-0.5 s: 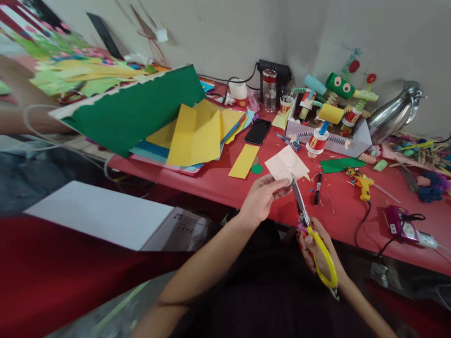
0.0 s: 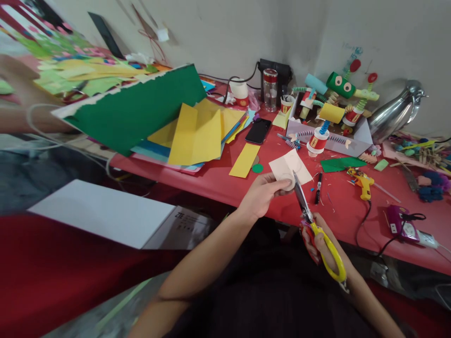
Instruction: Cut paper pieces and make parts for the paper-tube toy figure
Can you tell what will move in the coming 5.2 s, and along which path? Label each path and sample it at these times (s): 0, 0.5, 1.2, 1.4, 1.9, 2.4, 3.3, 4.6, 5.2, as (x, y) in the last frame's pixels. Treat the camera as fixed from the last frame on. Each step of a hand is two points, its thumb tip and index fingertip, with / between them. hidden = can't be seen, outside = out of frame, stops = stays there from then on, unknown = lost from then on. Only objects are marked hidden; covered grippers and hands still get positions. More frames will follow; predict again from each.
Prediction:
pale pink paper sheet: (290, 169) (293, 175) (295, 177) (297, 178) (298, 177) (300, 177) (300, 179) (298, 193) (299, 194)
left hand: (294, 181)/(294, 179) (296, 190)/(297, 187) (296, 191)/(297, 189) (295, 191)/(296, 188) (295, 189)/(294, 188) (293, 188)/(293, 186) (289, 184)/(282, 186) (294, 191)/(290, 193) (294, 191)/(287, 195)
right hand: (314, 233)/(303, 227) (325, 233)/(308, 229) (320, 233)/(305, 226) (319, 234)/(305, 226) (319, 231)/(307, 228) stops

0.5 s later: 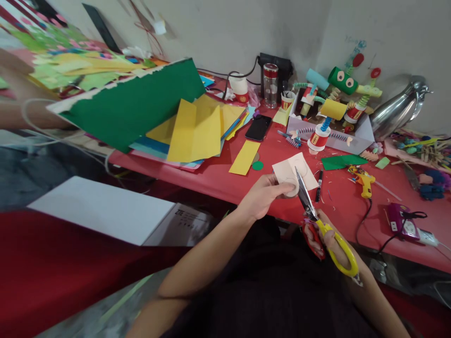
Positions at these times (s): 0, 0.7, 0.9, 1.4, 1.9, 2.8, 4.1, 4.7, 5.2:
pale pink paper sheet: (294, 173) (296, 175) (298, 175) (299, 175) (301, 175) (300, 176) (298, 191) stops
left hand: (297, 187)/(298, 184) (297, 189)/(297, 186) (295, 188)/(296, 186) (295, 187)/(295, 185) (294, 185)/(294, 183) (290, 182)/(283, 183) (294, 188)/(291, 191) stops

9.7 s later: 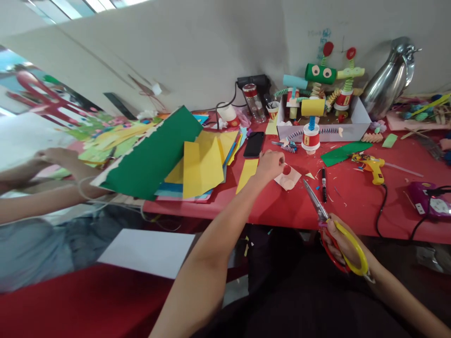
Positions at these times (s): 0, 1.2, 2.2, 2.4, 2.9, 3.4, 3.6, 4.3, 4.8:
pale pink paper sheet: (288, 178) (279, 168) (300, 190) (299, 192) (294, 193) (295, 196) (294, 197) (288, 192) (285, 191)
scissors with yellow and red handles: (324, 217) (316, 224) (322, 217) (322, 217) (320, 219) stops
left hand: (282, 166)/(286, 167) (274, 173)/(269, 173) (307, 195)/(306, 192) (310, 197)/(308, 195) (303, 192)/(303, 190) (307, 195)/(307, 191) (304, 195)/(305, 191) (297, 193)/(297, 191) (293, 192)/(292, 190)
right hand: (326, 218)/(328, 235) (321, 235)/(309, 231) (328, 228)/(314, 230) (327, 228)/(313, 230) (321, 237)/(309, 224) unknown

